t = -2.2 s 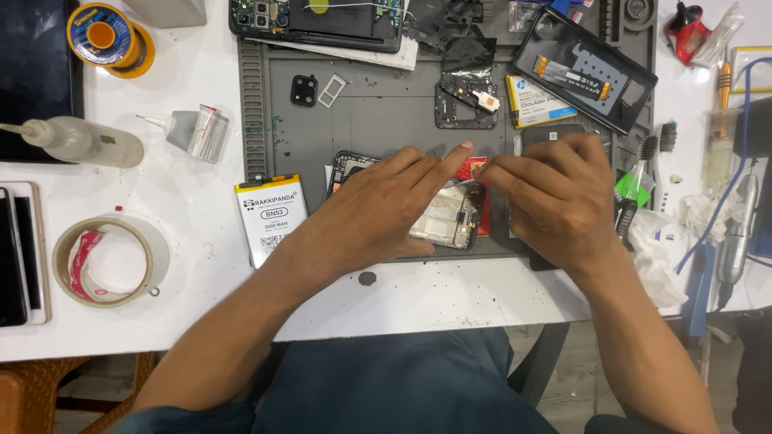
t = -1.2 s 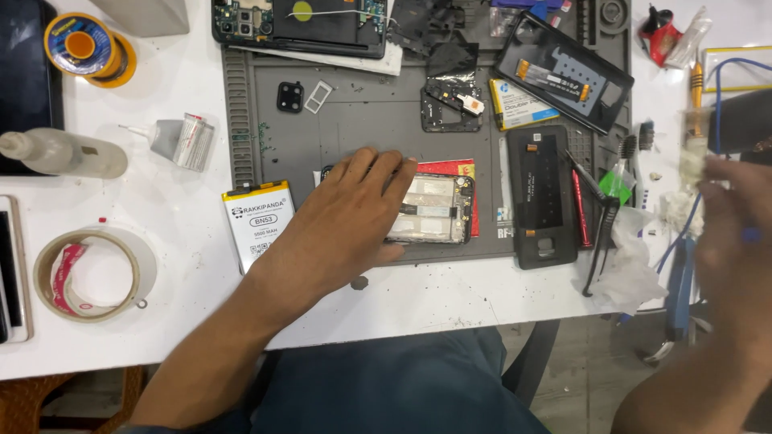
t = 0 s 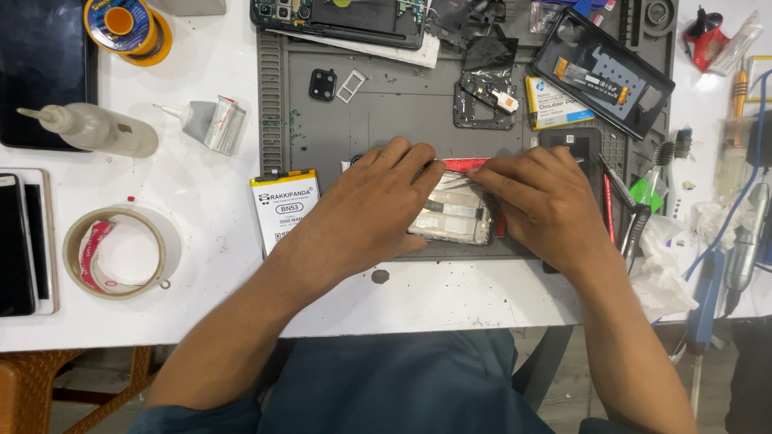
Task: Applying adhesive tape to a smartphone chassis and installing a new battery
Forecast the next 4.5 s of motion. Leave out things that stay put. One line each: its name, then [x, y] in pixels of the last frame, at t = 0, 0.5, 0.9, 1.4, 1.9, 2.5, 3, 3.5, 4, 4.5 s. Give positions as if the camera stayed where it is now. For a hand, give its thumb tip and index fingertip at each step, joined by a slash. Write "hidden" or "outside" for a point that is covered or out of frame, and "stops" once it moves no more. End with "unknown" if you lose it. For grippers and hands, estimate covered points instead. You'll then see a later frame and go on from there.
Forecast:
metal tweezers: [497, 175] [497, 175] [496, 174] [496, 174] [500, 173] [549, 179] [495, 174] outside [643, 245] [489, 239]
left hand: [416, 238]/[435, 171] [416, 239]/[436, 171] [416, 238]/[436, 170] [416, 241]/[435, 172] [416, 239]/[436, 171] [415, 242]/[445, 144] [416, 244]/[443, 142] [420, 243]/[439, 173] [433, 241]/[436, 170] [442, 240]/[437, 159]
right hand: [503, 178]/[471, 173] [502, 177]/[472, 175] [502, 176]/[473, 174] [500, 177]/[469, 174] [497, 173]/[471, 174] [546, 176]/[524, 175] [489, 164]/[470, 171] [754, 228]/[754, 209] [627, 241]/[629, 230] [471, 233]/[463, 224]

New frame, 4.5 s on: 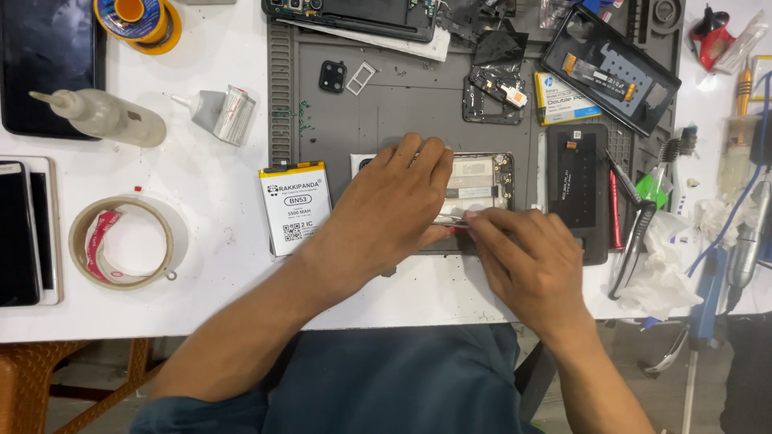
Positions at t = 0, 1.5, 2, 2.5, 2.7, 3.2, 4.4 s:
metal tweezers: [495, 230] [554, 228] [553, 226] [487, 229] stops
left hand: [446, 233]/[443, 150] [439, 242]/[476, 205] [453, 246]/[491, 211] [434, 228]/[446, 166] stops
right hand: [476, 224]/[469, 215] [533, 217]/[542, 205] [535, 216]/[539, 205] [472, 223]/[467, 216] [478, 222]/[470, 213] stops

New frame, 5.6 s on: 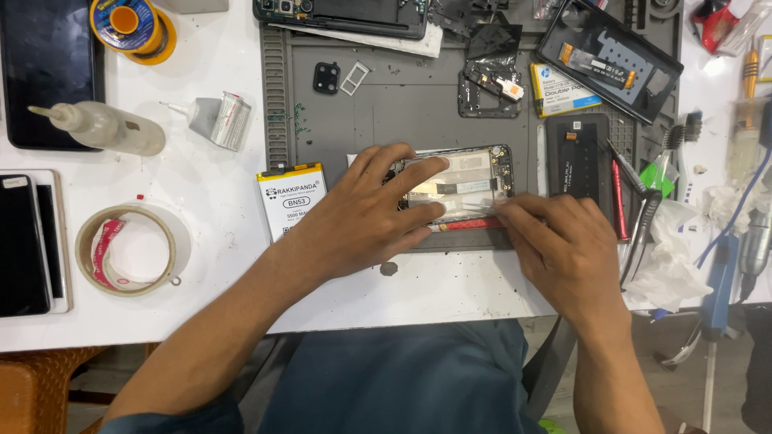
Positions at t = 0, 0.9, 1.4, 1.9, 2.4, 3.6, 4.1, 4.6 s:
open smartphone chassis: [435, 187] [442, 206] [442, 206] [442, 205] [441, 205] [439, 206] [437, 197] [434, 193]
metal tweezers: [531, 217] [494, 224] [494, 225] [495, 225] [494, 225] [491, 214] hidden hidden
left hand: [430, 223]/[433, 212] [420, 242]/[476, 174] [424, 244]/[475, 174] [425, 244]/[474, 175] [423, 243]/[473, 175] [427, 243]/[475, 174] [427, 238]/[468, 159] [445, 231]/[463, 147]
right hand: [508, 212]/[499, 205] [477, 229]/[469, 219] [475, 229]/[469, 220] [476, 230]/[469, 217] [474, 231]/[468, 219] [474, 214]/[466, 209] unknown

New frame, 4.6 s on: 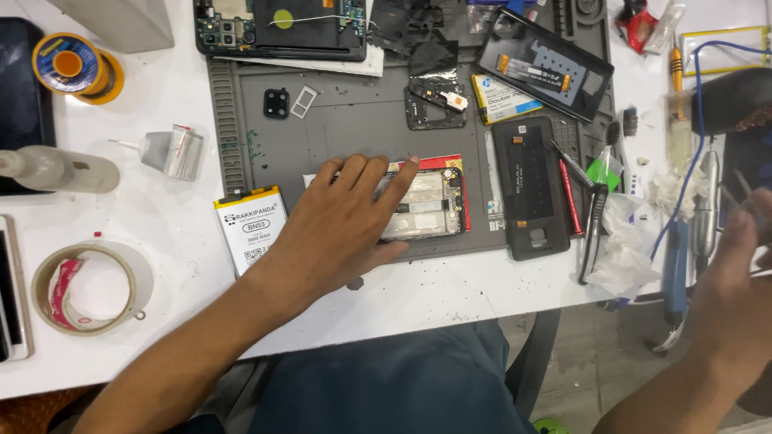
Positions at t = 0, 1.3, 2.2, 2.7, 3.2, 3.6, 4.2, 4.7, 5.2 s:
open smartphone chassis: [388, 207] [399, 213] [404, 213] [411, 218] [406, 225] stops
left hand: [405, 243]/[409, 162] [422, 242]/[389, 172] [431, 239]/[385, 172] [436, 247]/[381, 165] [437, 262]/[383, 173] stops

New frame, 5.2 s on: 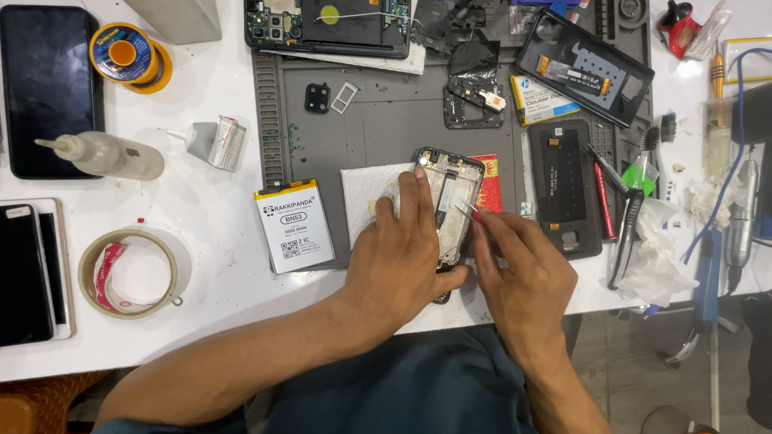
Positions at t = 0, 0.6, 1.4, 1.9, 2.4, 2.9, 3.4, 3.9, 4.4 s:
metal tweezers: [502, 234] [518, 241] [525, 231] [524, 231] [523, 232] [527, 231] [507, 234] stops
left hand: [466, 266]/[421, 171] [465, 266]/[458, 194] [466, 266]/[467, 194] [469, 261]/[461, 187] [468, 262]/[459, 190] [464, 264]/[474, 195] [474, 257]/[432, 174] stops
right hand: [480, 224]/[481, 213] [491, 225]/[493, 209] [501, 218]/[507, 204] [502, 219]/[507, 203] [501, 218]/[507, 204] [505, 220]/[510, 204] [486, 221]/[487, 213] stops

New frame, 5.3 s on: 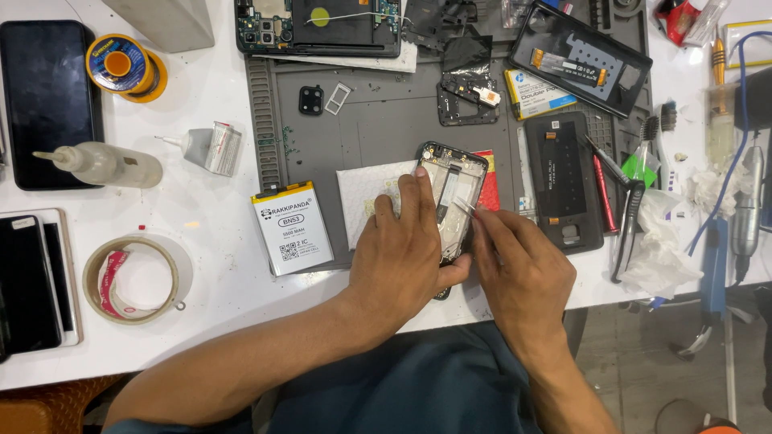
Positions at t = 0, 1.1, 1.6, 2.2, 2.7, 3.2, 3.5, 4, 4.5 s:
open smartphone chassis: [438, 218] [437, 218] [437, 219] [431, 221] [427, 203] [420, 201] stops
metal tweezers: [498, 231] [496, 233] [496, 233] outside [763, 217] [525, 286] [500, 281] stops
white BN53 battery with yellow top: [293, 228] [293, 228] [293, 228] [293, 228] [293, 228] [293, 228] [293, 228] [289, 233] [275, 247]
left hand: [470, 252]/[422, 171] [468, 253]/[422, 170] [470, 253]/[423, 170] [458, 258]/[421, 174] [420, 246]/[443, 163] [422, 240]/[443, 158] [419, 237]/[448, 170] [299, 267]/[258, 179] [266, 247]/[267, 240]
right hand: [481, 217]/[482, 209] [483, 218]/[482, 212] [482, 217]/[481, 213] [754, 181]/[754, 173] [750, 218]/[763, 207] [507, 278]/[496, 260] [494, 282]/[474, 267] [561, 202]/[566, 192] [435, 216]/[426, 182]

